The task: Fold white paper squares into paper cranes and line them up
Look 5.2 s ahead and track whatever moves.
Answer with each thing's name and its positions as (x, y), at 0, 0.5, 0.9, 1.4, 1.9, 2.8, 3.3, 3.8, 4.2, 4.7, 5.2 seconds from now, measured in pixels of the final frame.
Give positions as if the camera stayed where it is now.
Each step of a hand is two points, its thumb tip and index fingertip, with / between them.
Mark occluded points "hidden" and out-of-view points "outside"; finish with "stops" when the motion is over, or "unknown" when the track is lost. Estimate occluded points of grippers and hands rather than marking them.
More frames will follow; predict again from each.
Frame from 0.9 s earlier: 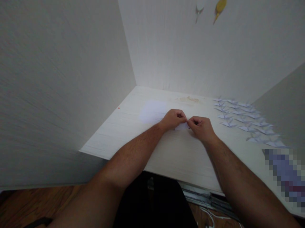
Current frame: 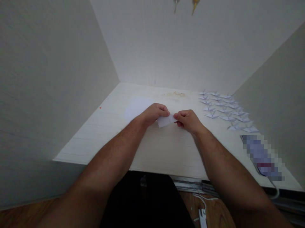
folded white paper square: (166, 120) (168, 112) (178, 109) (175, 115) (172, 118) (172, 118) (171, 119) (171, 119) (171, 119) (171, 118) (172, 113)
left hand: (170, 115)/(167, 115) (169, 107)/(173, 107) (173, 111)/(170, 110) (171, 114)/(171, 115) (169, 113)/(168, 115) (172, 113)/(169, 115) (172, 114)/(170, 116) (172, 113)/(170, 116) (172, 114)/(170, 116) (173, 113)/(170, 115) (175, 113)/(170, 114)
right hand: (172, 115)/(176, 123) (180, 107)/(181, 120) (185, 101)/(175, 111) (176, 112)/(176, 115) (174, 113)/(172, 111) (176, 115)/(173, 114) (174, 114)/(174, 115) (174, 115)/(176, 118) (174, 115)/(177, 117) (174, 115)/(177, 117) (173, 113)/(177, 117)

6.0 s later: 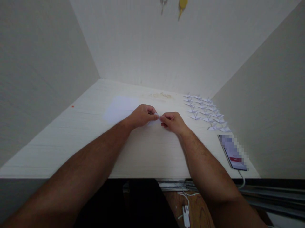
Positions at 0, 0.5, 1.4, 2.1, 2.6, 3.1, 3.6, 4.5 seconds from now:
folded white paper square: (157, 118) (157, 123) (158, 123) (161, 126) (160, 125) (157, 117) (157, 114) (158, 114)
left hand: (159, 118)/(155, 118) (162, 121)/(157, 122) (161, 121)/(156, 123) (160, 122)/(155, 125) (159, 120)/(156, 123) (156, 115)/(154, 116) (156, 111)/(156, 110) (160, 117)/(161, 116)
right hand: (159, 117)/(161, 124) (160, 118)/(164, 125) (160, 119)/(162, 121) (161, 120)/(162, 121) (160, 118)/(162, 120) (161, 116)/(162, 122) (159, 115)/(159, 111) (160, 114)/(161, 110)

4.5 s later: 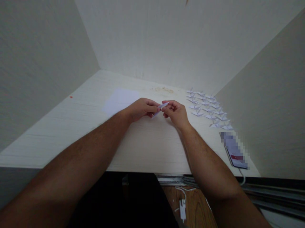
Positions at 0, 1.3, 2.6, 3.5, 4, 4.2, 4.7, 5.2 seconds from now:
left hand: (161, 111)/(162, 111) (161, 111)/(161, 106) (161, 105)/(159, 103) (160, 102)/(156, 101) (161, 105)/(157, 98) (162, 107)/(160, 101) stops
right hand: (161, 108)/(162, 104) (163, 110)/(162, 107) (162, 108)/(162, 108) (157, 113)/(156, 108) (164, 105)/(164, 105) stops

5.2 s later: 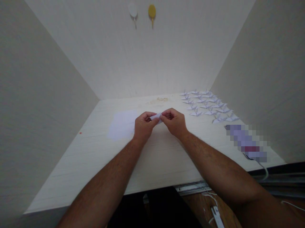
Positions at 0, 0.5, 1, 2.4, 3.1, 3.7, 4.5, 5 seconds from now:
left hand: (160, 119)/(156, 116) (159, 118)/(157, 117) (160, 118)/(157, 118) (158, 116)/(155, 117) (158, 116)/(157, 119) (158, 118)/(156, 120) (163, 124)/(163, 125) (161, 122)/(161, 124)

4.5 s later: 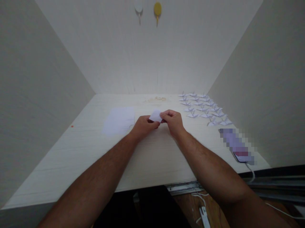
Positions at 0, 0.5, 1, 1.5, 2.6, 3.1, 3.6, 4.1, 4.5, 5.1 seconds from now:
folded white paper square: (156, 117) (155, 118) (156, 134) (154, 138) (155, 134) (155, 135) (154, 132) (157, 114) (158, 113) (157, 110)
left hand: (159, 123)/(159, 124) (157, 121)/(158, 123) (153, 133)/(152, 137) (152, 135)/(150, 138) (151, 136)/(154, 130) (152, 133)/(153, 133) (153, 125)/(154, 127) (155, 108)/(154, 112) (159, 111)/(157, 111) (158, 111)/(156, 110)
right hand: (160, 114)/(161, 116) (159, 115)/(160, 118) (158, 129)/(160, 133) (157, 135)/(159, 139) (157, 131)/(160, 134) (156, 131)/(159, 135) (155, 128)/(159, 131) (158, 109)/(160, 112) (160, 106)/(161, 109) (161, 108)/(163, 108)

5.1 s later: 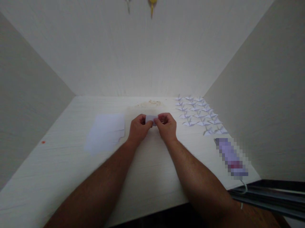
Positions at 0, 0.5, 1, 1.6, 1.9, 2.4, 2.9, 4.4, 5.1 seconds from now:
folded white paper square: (151, 120) (151, 119) (155, 123) (154, 126) (154, 126) (152, 128) (151, 128) (153, 126) (154, 129)
right hand: (156, 119)/(158, 118) (157, 121)/(160, 120) (156, 122)/(159, 123) (157, 122)/(158, 122) (157, 124)/(155, 121) (156, 127)/(154, 125) (155, 127)/(153, 126) (155, 125)/(159, 128) (154, 127)/(157, 130)

